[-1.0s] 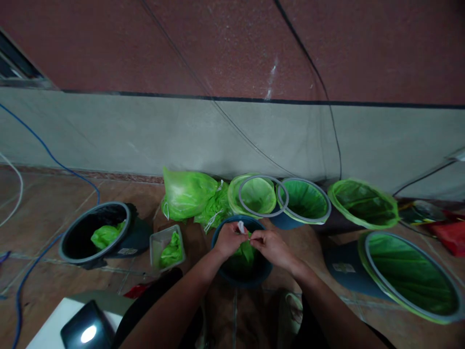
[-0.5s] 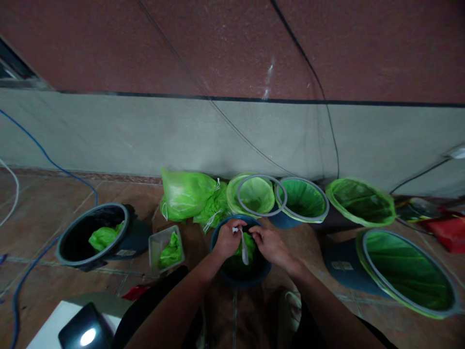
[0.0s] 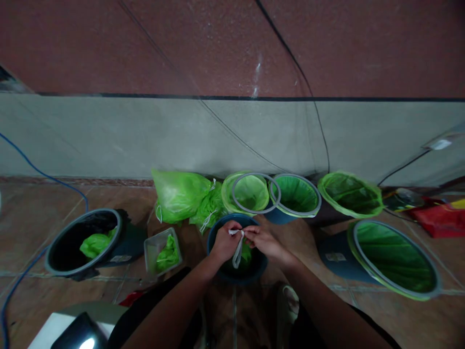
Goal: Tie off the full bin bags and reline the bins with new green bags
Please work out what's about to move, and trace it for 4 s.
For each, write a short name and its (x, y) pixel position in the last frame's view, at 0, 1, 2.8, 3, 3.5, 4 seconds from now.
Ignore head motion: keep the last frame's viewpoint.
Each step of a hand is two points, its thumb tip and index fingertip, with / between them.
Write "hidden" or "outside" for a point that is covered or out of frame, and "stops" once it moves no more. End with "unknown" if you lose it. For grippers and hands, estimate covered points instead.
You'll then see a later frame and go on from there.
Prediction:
filled green bag with white drawstring: (240, 256) (239, 257) (234, 249) (226, 259) (182, 198) (192, 205)
left hand: (240, 233)/(242, 231) (242, 238)/(243, 239) (239, 228)/(240, 230) (236, 221)/(236, 221) (158, 212)/(155, 209) (188, 213)/(181, 207)
right hand: (241, 232)/(239, 238) (247, 236)/(243, 239) (239, 240)/(244, 208) (234, 247)/(230, 224) (190, 175)/(187, 177) (193, 204)/(193, 191)

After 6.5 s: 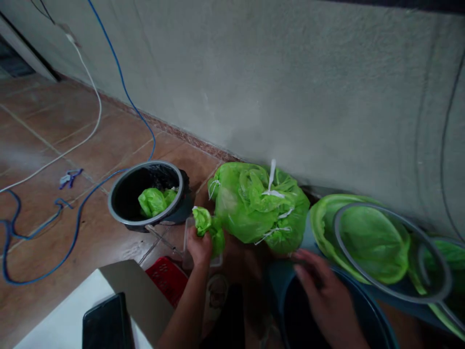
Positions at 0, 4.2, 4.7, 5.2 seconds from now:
empty green bin bag: (207, 227) outside outside outside
left hand: (205, 233)/(203, 229) (349, 246)/(329, 215) outside outside

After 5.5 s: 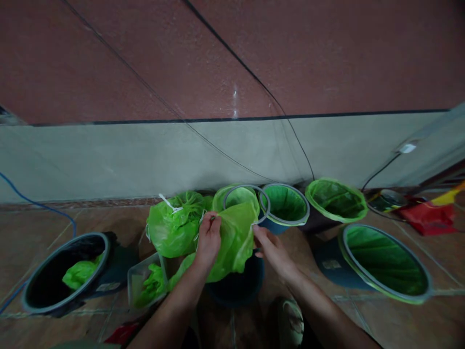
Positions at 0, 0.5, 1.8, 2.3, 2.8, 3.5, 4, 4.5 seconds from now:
empty green bin bag: (231, 238) (235, 247) (263, 239) (247, 244) (230, 237) (236, 236) (243, 233) (238, 232)
left hand: (219, 219)/(220, 220) (216, 220)/(213, 220) (215, 247)/(219, 241) (205, 222)/(204, 229) (202, 214)/(202, 219) (188, 222)/(185, 219) (185, 219)/(186, 215) (178, 205)/(180, 210)
right hand: (253, 226)/(250, 235) (278, 212)/(278, 215) (308, 209)/(323, 199) (305, 208)/(311, 210) unknown

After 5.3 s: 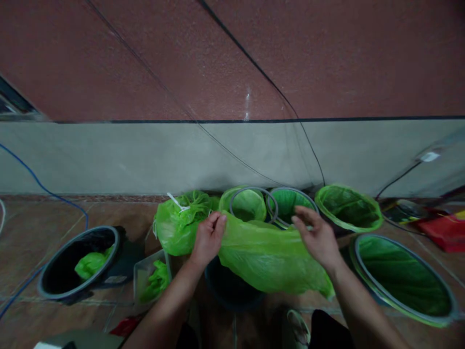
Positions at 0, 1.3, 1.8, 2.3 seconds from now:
empty green bin bag: (270, 256) (288, 241) (299, 251) (296, 253)
left hand: (226, 217)/(222, 229) (233, 231)/(236, 236) (244, 255)/(241, 252) (241, 234)/(241, 234)

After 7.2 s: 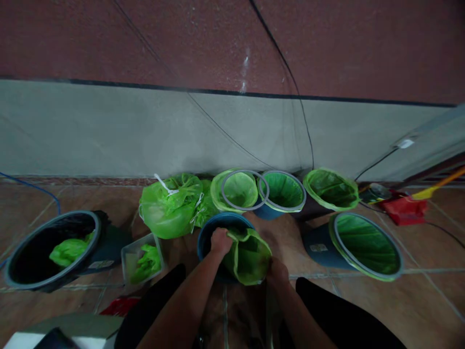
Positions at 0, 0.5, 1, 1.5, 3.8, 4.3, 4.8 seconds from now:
empty green bin bag: (248, 256) (231, 254) (232, 259) (230, 257) (228, 251) stops
left hand: (225, 239)/(229, 237) (212, 248)/(206, 259) (218, 250)/(214, 244) (227, 223)/(229, 224) (201, 231)/(201, 232) (195, 244)/(199, 247) (204, 266)/(199, 266)

